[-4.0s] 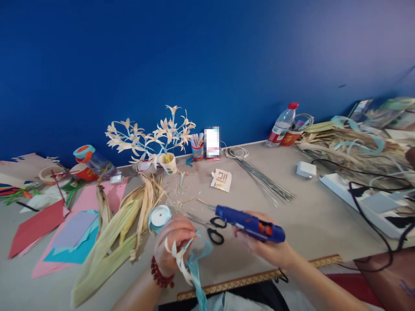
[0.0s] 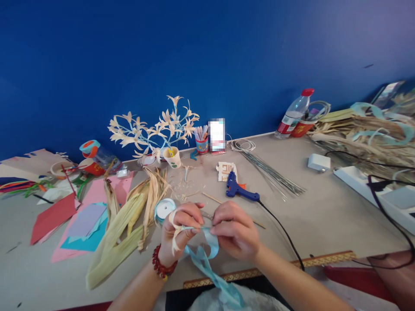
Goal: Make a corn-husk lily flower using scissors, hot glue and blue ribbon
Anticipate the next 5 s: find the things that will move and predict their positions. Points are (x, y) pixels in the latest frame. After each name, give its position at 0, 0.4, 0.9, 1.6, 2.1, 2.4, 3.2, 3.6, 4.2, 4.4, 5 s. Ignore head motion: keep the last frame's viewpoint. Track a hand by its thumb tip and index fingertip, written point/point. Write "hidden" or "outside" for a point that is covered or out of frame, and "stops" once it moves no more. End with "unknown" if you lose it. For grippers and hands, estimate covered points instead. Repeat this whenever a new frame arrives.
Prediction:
corn-husk lily on a wire stem: (178, 229) (179, 230) (181, 229) (177, 220) (175, 212) stops
light blue ribbon: (213, 250) (215, 246) (216, 244) (220, 246) (211, 247) (198, 243) (200, 240) stops
left hand: (198, 230)/(199, 231) (199, 233)/(198, 232) (198, 231)/(196, 231) (197, 221)/(193, 225) (193, 212)/(191, 215) stops
right hand: (217, 237)/(209, 235) (208, 223)/(212, 220) (202, 221)/(207, 224) (202, 226)/(203, 228) (213, 214)/(210, 210) (203, 225)/(202, 223) (204, 220)/(206, 228) (205, 221)/(207, 229) (205, 223)/(207, 231) stops

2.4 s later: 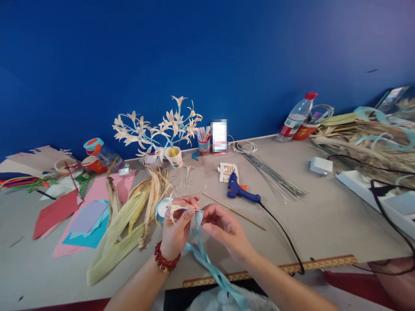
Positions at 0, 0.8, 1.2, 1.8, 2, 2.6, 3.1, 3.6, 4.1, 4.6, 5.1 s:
right hand: (205, 225)/(204, 222) (206, 220)/(207, 228) (206, 221)/(208, 228) (207, 222)/(209, 231) (206, 223)/(208, 232) (205, 225)/(208, 233) (203, 225)/(206, 233) (202, 226)/(206, 233) (205, 226)/(209, 234) (205, 226)/(209, 235) (216, 212)/(218, 220)

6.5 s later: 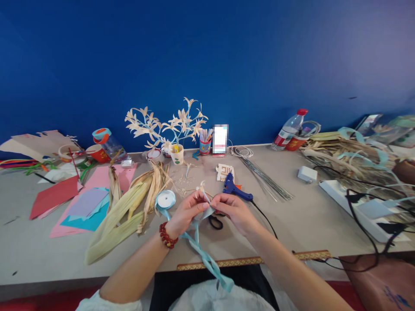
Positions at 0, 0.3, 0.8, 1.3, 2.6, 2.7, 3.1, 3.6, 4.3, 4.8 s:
corn-husk lily on a wire stem: (204, 193) (206, 193) (200, 198) (187, 212) (199, 226) (199, 226) (198, 225) (197, 224) stops
light blue ribbon: (196, 237) (196, 240) (196, 249) (198, 257) (205, 264) (205, 264) (205, 262) (205, 260) stops
black-handled scissors: (214, 219) (214, 219) (214, 219) (220, 217) (219, 264) (219, 264) stops
left hand: (209, 204)/(209, 201) (213, 208)/(208, 208) (208, 211)/(202, 215) (196, 224)/(192, 229) (207, 240)/(204, 250) stops
right hand: (213, 203)/(214, 208) (213, 202)/(215, 208) (217, 209)/(219, 215) (231, 223)/(230, 219) (218, 261)/(226, 281) (217, 261)/(226, 281) (217, 259)/(224, 283) (217, 259)/(224, 281) (217, 260)/(224, 283) (215, 260)/(223, 280)

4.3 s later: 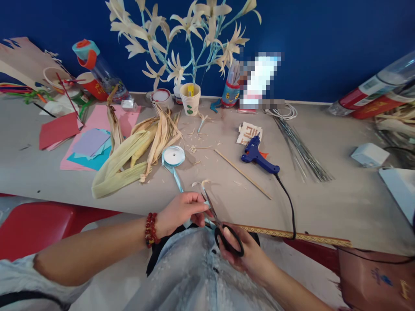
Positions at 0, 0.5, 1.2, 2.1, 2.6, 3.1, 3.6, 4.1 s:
right hand: (221, 227)/(223, 244) (219, 227)/(222, 241) (217, 227)/(219, 239) (217, 229)/(220, 241) (216, 233)/(220, 238) stops

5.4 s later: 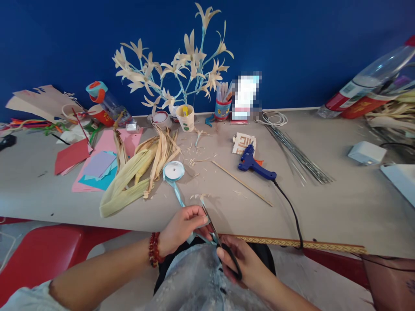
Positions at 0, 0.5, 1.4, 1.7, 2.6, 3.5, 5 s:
corn-husk lily on a wire stem: (201, 200) (201, 200) (201, 201) (200, 202) (200, 203) (205, 198) (213, 200)
light blue ribbon: (206, 239) (206, 240) (207, 242) (205, 241) (201, 236) (211, 235) (221, 241)
black-handled scissors: (220, 244) (220, 244) (219, 244) (219, 245) (220, 252) (236, 255) (243, 258)
left hand: (212, 217)/(207, 225) (212, 218)/(206, 226) (210, 219)/(207, 228) (210, 218)/(207, 227) (208, 213)/(206, 217) (209, 207)/(208, 213) (220, 223)/(215, 219)
right hand: (216, 246)/(223, 254) (217, 247)/(223, 254) (215, 249)/(221, 254) (216, 249)/(220, 254) (223, 261)/(222, 262) (236, 265)/(239, 267) (243, 268)/(244, 272)

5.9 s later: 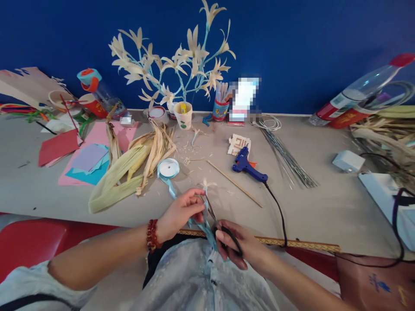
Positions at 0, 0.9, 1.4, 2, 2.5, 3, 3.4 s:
corn-husk lily on a wire stem: (206, 187) (195, 177) (197, 178) stops
black-handled scissors: (218, 225) (221, 211) stops
left hand: (207, 204)/(207, 195) (207, 194)/(205, 193) (209, 195)/(207, 181) (210, 201)/(208, 181) (210, 202)/(207, 178) stops
right hand: (214, 230)/(221, 238) (217, 214)/(223, 223) (216, 215)/(224, 222) (219, 214)/(225, 220) (218, 218)/(229, 220) stops

